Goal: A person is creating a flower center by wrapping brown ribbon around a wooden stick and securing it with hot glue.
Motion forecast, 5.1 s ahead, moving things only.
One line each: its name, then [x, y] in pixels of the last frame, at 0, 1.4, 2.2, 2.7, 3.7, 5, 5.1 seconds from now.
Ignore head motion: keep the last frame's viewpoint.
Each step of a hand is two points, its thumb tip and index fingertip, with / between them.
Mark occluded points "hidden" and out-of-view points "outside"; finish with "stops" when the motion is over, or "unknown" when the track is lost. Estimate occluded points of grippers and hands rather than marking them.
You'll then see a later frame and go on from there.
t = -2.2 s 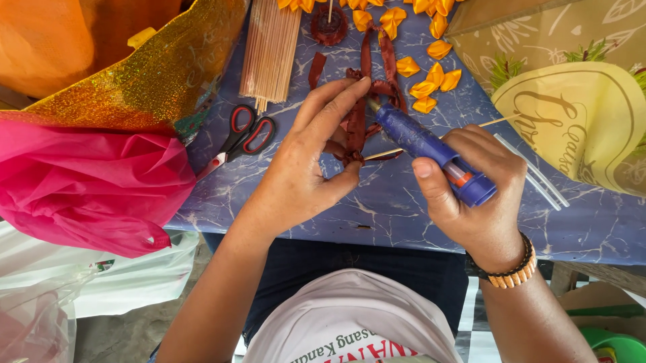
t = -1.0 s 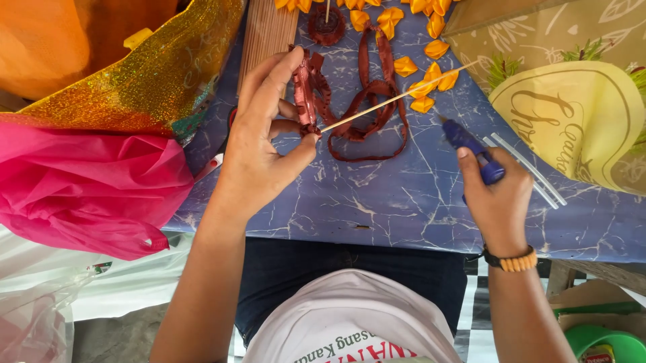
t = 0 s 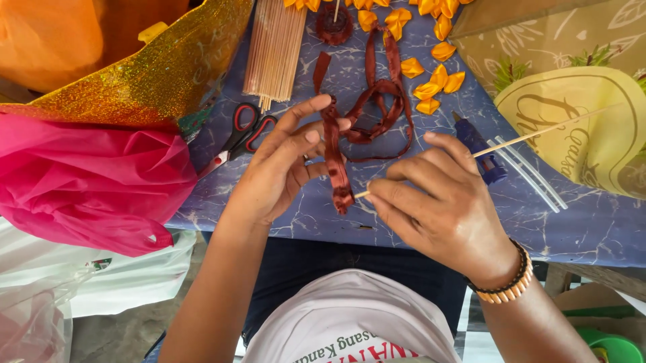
thin wooden stick: [490, 150] [502, 160] [485, 160] [479, 137] [480, 132] stops
long brown ribbon: [335, 141] [349, 128] [338, 118] [338, 121] [337, 99] [333, 102] [332, 102]
left hand: [319, 135]/[329, 101] [363, 183]/[373, 105] [342, 162]/[348, 82] [327, 156]/[357, 83] [331, 153]/[362, 96] [330, 138]/[350, 95] [323, 139]/[349, 96]
right hand: [371, 189]/[374, 192] [382, 161]/[376, 165] [374, 157]/[374, 155] [368, 147]/[367, 148] [373, 142]/[370, 145] [368, 138]/[370, 143] [368, 139]/[368, 144]

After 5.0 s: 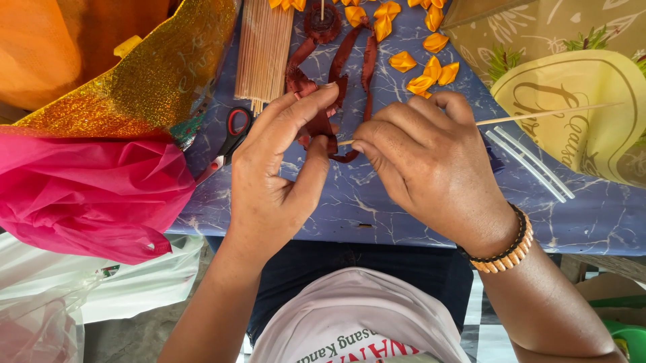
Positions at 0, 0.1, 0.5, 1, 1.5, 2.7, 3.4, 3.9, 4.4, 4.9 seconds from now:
blue hot glue gun: [447, 119] [447, 119] [447, 119] [447, 119] [447, 119] [427, 154] [413, 133] [416, 175] [417, 185] [483, 144]
thin wooden stick: [476, 123] [476, 123] [472, 122] [469, 126] [427, 106] [444, 185] [447, 193] [441, 184] [439, 186] [388, 114]
long brown ribbon: [318, 101] [317, 101] [319, 101] [320, 112] [305, 100] [336, 112] [335, 111] [330, 111] [327, 100] [294, 78]
left hand: [318, 138]/[335, 93] [311, 139]/[334, 94] [322, 144]/[339, 100] [326, 158]/[326, 89] [317, 139]/[288, 62] [348, 170]/[331, 72] [346, 172]/[331, 70] [343, 167]/[325, 67] [333, 162]/[316, 62] [304, 126]/[239, 42]
right hand: [358, 136]/[360, 141] [357, 137]/[359, 141] [358, 137]/[363, 144] [361, 142]/[364, 149] [450, 147]/[448, 139] [420, 162]/[440, 175] [411, 144]/[439, 171] [410, 184]/[446, 203] [408, 197]/[429, 198] [468, 157]/[481, 171]

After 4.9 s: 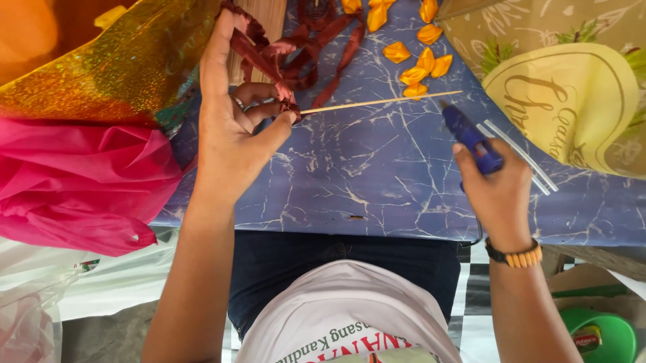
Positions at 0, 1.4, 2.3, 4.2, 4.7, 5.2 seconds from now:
thin wooden stick: [378, 102] [386, 131] [421, 136] hidden hidden hidden
long brown ribbon: [283, 63] [273, 78] [297, 69] [360, 102] [344, 68] [331, 42]
orange ribbon petal: [396, 51] [381, 30] hidden hidden hidden hidden
left hand: [293, 114]/[226, 20] [294, 137]/[231, 45] [322, 137]/[268, 27] [349, 127]/[342, 113] unknown
right hand: [455, 149]/[468, 163] [436, 58]/[391, 44] [355, 144]/[360, 130] unknown

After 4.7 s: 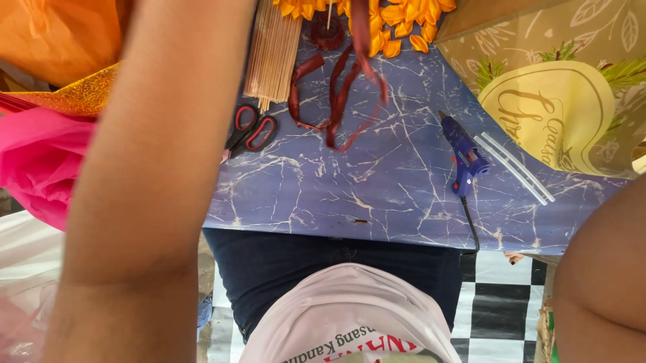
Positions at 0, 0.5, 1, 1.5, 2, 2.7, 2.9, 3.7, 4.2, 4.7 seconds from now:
thin wooden stick: hidden hidden [483, 114] [463, 169] [465, 175] [466, 167] [465, 163] [460, 126] [459, 115] [461, 113]
long brown ribbon: [353, 74] [342, 54] [326, 90] [327, 123] [324, 104] [336, 108] [338, 102] [339, 74] stops

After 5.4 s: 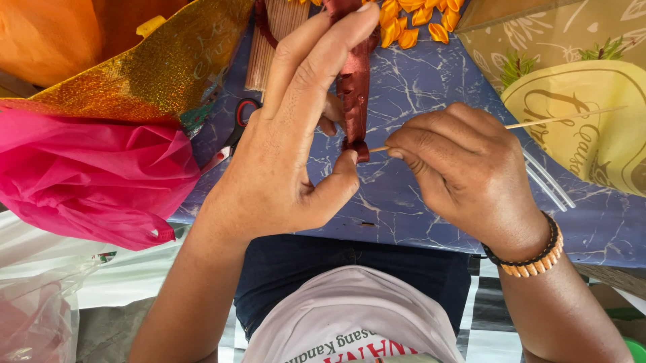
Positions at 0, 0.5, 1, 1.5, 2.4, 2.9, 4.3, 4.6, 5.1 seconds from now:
thin wooden stick: [500, 128] [502, 128] [504, 126] [508, 117] stops
long brown ribbon: [355, 83] [358, 85] [355, 84] [349, 84] [353, 84] [345, 83] [340, 82] [338, 83] [347, 82]
left hand: [342, 157]/[361, 19] [342, 148]/[369, 31] [320, 145]/[367, 41] [340, 141]/[355, 35] [349, 144]/[363, 45] [331, 131]/[352, 45] [319, 131]/[347, 48] [322, 124]/[342, 46] [323, 129]/[356, 50]
right hand: [399, 140]/[391, 144] [398, 131]/[387, 139] [411, 132]/[385, 141] [381, 128]/[383, 132] [379, 120]/[377, 127] [377, 121]/[375, 130] [376, 120]/[370, 131] [374, 122]/[371, 132] [384, 118]/[371, 128]

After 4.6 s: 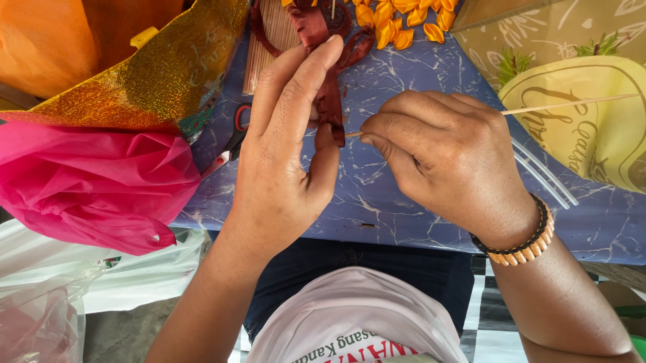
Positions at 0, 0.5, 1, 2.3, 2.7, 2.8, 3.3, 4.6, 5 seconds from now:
thin wooden stick: [498, 113] [499, 111] [498, 109] [488, 101] [436, 56] [445, 68] [478, 100] [456, 100] [397, 83]
long brown ribbon: [330, 86] [338, 85] [336, 53] [341, 60] [297, 74] [308, 78] [335, 88] [329, 81] [281, 71]
left hand: [316, 127]/[332, 49] [317, 132]/[345, 53] [341, 143]/[356, 66] [348, 129]/[362, 77] [308, 113]/[297, 56] [320, 116]/[307, 59] [342, 141]/[340, 63] [331, 134]/[332, 49] [295, 124]/[277, 34]
right hand: [369, 124]/[366, 134] [378, 119]/[366, 130] [383, 110]/[372, 122] [371, 119]/[373, 121] outside/[608, 45] [560, 44]/[538, 54] [357, 132]/[361, 130] [389, 116]/[388, 112] [477, 55]/[479, 47]

